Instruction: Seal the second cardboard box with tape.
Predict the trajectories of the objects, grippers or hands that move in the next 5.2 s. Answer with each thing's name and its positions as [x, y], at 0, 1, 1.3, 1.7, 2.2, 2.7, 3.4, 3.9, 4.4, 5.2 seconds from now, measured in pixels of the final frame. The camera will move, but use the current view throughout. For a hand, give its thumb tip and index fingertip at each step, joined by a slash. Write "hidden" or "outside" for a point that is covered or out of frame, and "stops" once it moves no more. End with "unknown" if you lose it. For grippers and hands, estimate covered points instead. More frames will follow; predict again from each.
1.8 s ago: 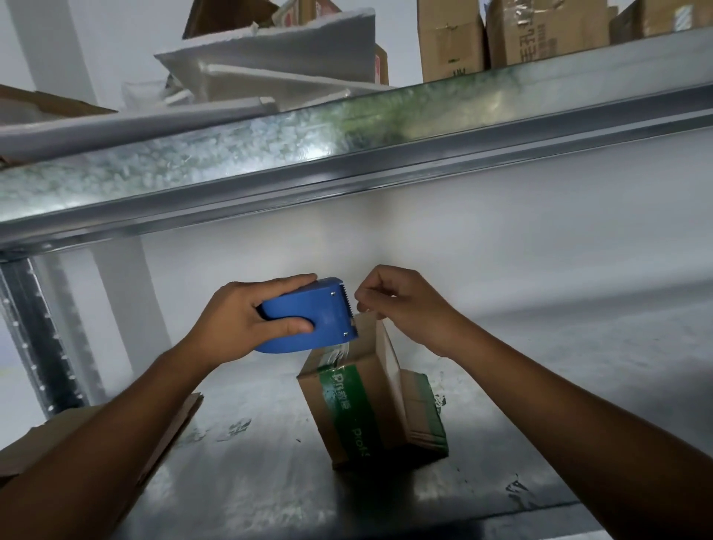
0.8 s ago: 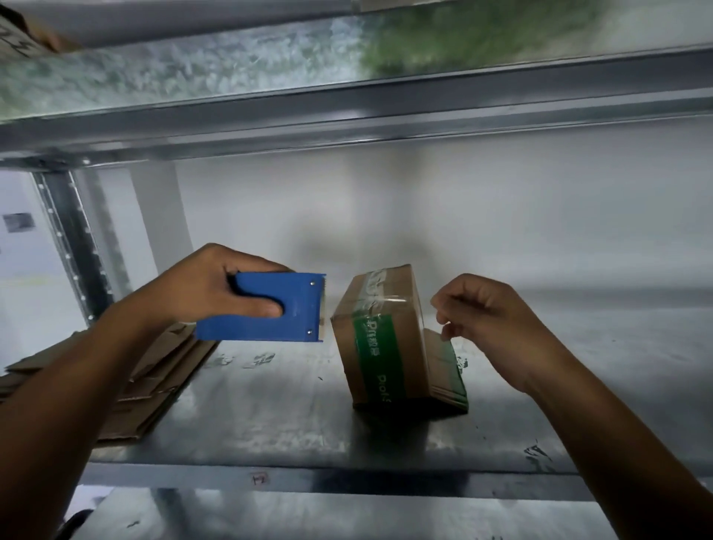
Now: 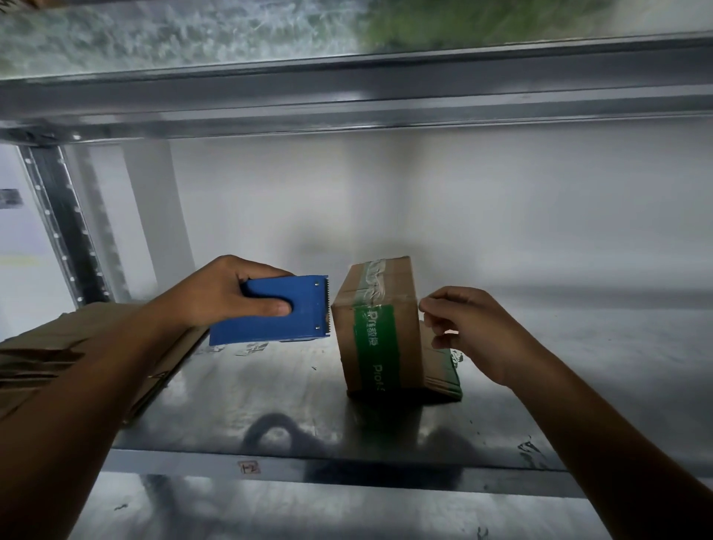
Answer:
blue tape dispenser: [272, 310] [286, 316] [284, 315] [284, 312] [278, 307] [267, 304] [295, 304] [283, 323] [249, 326] [252, 332]
cardboard box with green tape: [388, 334] [391, 332] [388, 332] [387, 331] [390, 333] [391, 333] [392, 334] [392, 333] [383, 333] [373, 332]
left hand: [284, 305]/[301, 281] [298, 310]/[314, 284] [297, 309]/[312, 284] [300, 305]/[316, 279] [294, 301]/[310, 275] [285, 299]/[297, 277] [318, 294]/[289, 278] [284, 295]/[273, 285] [243, 312]/[232, 298] [262, 329]/[250, 326]
right hand: [423, 303]/[420, 315] [399, 264]/[383, 239] [357, 301]/[347, 278] [364, 307]/[350, 280] [355, 307]/[343, 283] [354, 305]/[345, 283] [351, 309]/[343, 285] [368, 317]/[325, 280] [339, 305]/[341, 310] [337, 303]/[332, 286]

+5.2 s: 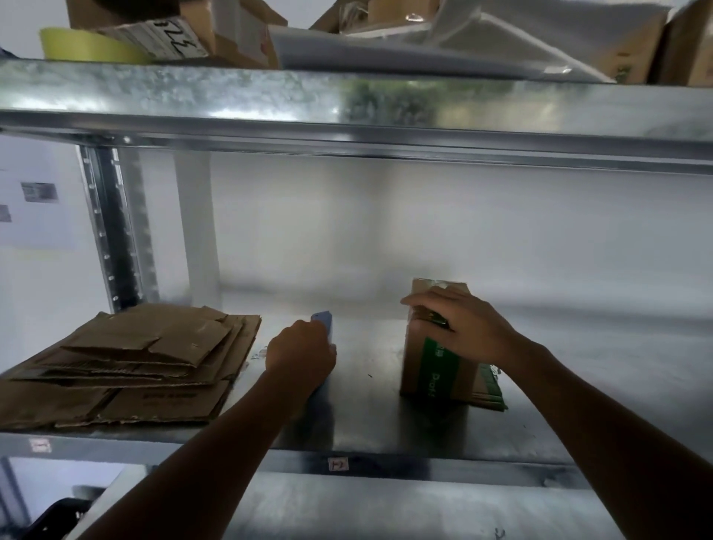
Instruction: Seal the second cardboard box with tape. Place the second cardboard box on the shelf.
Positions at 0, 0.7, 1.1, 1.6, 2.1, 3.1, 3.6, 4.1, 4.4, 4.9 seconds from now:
blue tape dispenser: [316, 340] [302, 360] stops
cardboard box with green tape: [446, 345] [449, 338] [453, 340] [457, 334] [466, 336] [482, 322] [459, 320] [452, 323] [451, 323] [435, 328]
left hand: [329, 338]/[315, 334] [453, 304]/[445, 298] [458, 304]/[446, 302] [462, 302]/[434, 288] [425, 298]/[422, 290] [485, 303]/[444, 288] [443, 271]/[426, 293] [421, 277]/[431, 232] [446, 273]/[437, 272] [439, 308]/[407, 290]
right hand: [417, 318]/[404, 302] [482, 316]/[460, 302] [480, 324]/[472, 294] [504, 313]/[489, 289] [514, 307]/[530, 280] [499, 267]/[507, 232] [494, 248]/[471, 246] [479, 289]/[458, 281] [471, 298]/[452, 303] [454, 326]/[420, 296]

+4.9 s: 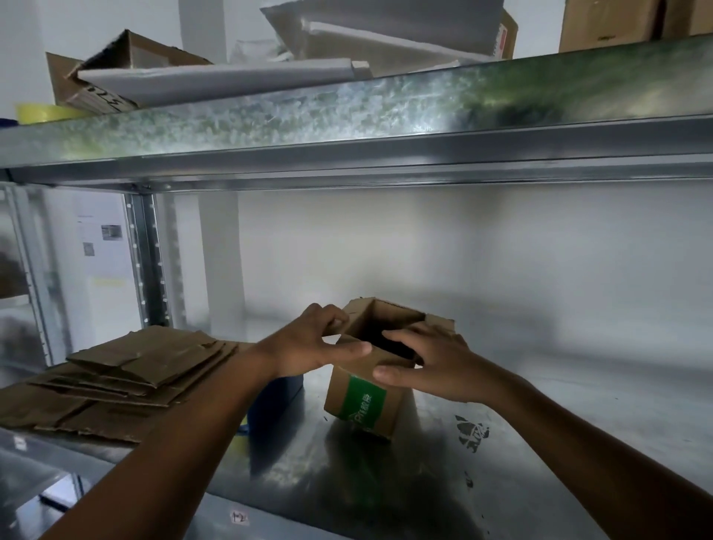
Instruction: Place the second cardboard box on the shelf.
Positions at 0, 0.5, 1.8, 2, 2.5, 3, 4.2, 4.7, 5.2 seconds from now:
cardboard box with green tape: [377, 370] [365, 368] [347, 349] [332, 340] [378, 437] hidden outside outside outside
left hand: [370, 346]/[359, 323] [348, 357]/[344, 322] [336, 325]/[339, 331] [324, 318]/[326, 320] [339, 418]/[379, 399] unknown
right hand: [379, 368]/[378, 331] [383, 331]/[386, 305] [409, 314]/[394, 312] [404, 312]/[398, 313] [452, 457]/[489, 409] unknown

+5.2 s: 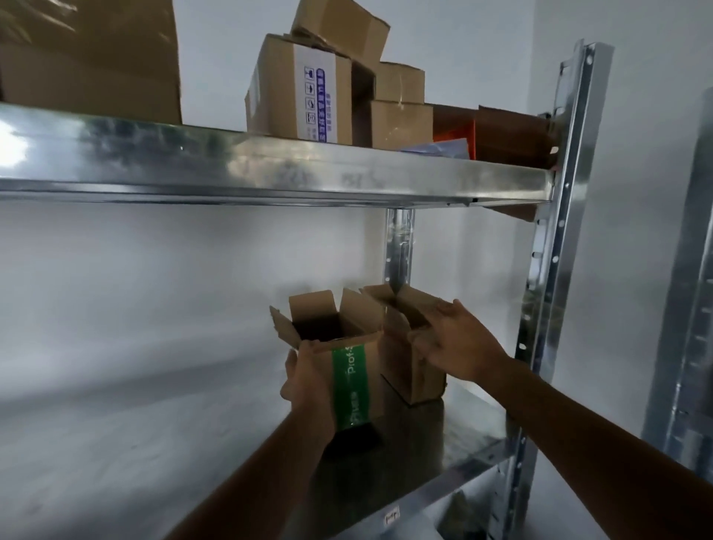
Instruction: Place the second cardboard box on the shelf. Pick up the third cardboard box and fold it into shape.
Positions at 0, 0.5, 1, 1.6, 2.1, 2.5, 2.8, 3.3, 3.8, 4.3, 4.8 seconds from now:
cardboard box with green tape: [340, 362] [358, 351] [369, 352] [390, 353] hidden hidden hidden hidden hidden hidden hidden
left hand: [309, 345]/[315, 353] [334, 334]/[336, 337] [332, 313]/[318, 320] [204, 413]/[175, 374] unknown
right hand: [413, 331]/[414, 318] [414, 354]/[425, 352] [411, 329]/[406, 307] [227, 386]/[214, 343] unknown

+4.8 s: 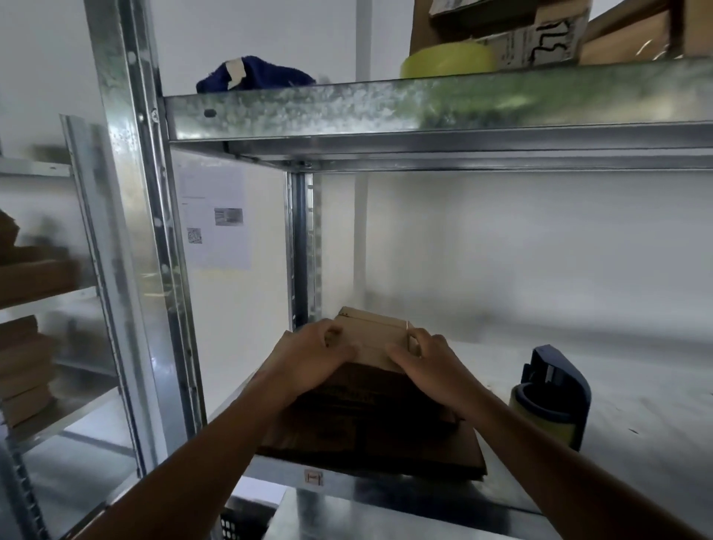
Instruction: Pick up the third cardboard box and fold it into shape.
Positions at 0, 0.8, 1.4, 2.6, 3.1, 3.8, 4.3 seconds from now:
plain brown cardboard box: [370, 351] [509, 296] [692, 324] [668, 380] [671, 383] [688, 387] [690, 398]
left hand: [362, 344]/[346, 326] [505, 282]/[471, 258] outside/[669, 260] [686, 329]/[678, 325] [650, 331]/[651, 320] [688, 343]/[654, 329] [683, 362]/[699, 348]
right hand: [388, 345]/[402, 329] [571, 295]/[579, 254] outside outside outside outside outside

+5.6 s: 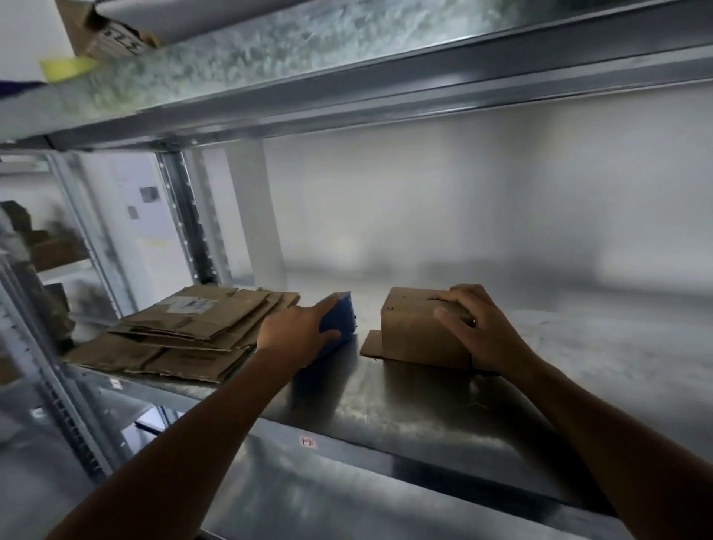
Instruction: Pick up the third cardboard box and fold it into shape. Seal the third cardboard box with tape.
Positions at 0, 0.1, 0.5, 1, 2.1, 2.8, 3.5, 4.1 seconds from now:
blue tape dispenser: [332, 325] [337, 313] [394, 270] [408, 281] [413, 282] [405, 282] [406, 283] [401, 285]
left hand: [337, 327]/[333, 288] [341, 316]/[338, 275] [394, 276]/[398, 230] [400, 292]/[418, 247] [406, 298]/[424, 248] [396, 299]/[415, 249] [397, 297]/[419, 252] [391, 301]/[411, 255]
right hand: [440, 311]/[436, 300] [439, 310]/[435, 299] [436, 308]/[438, 294] [462, 275]/[452, 258] [466, 268]/[461, 272] [495, 275]/[496, 286] [492, 302]/[489, 305] [488, 304]/[482, 306]

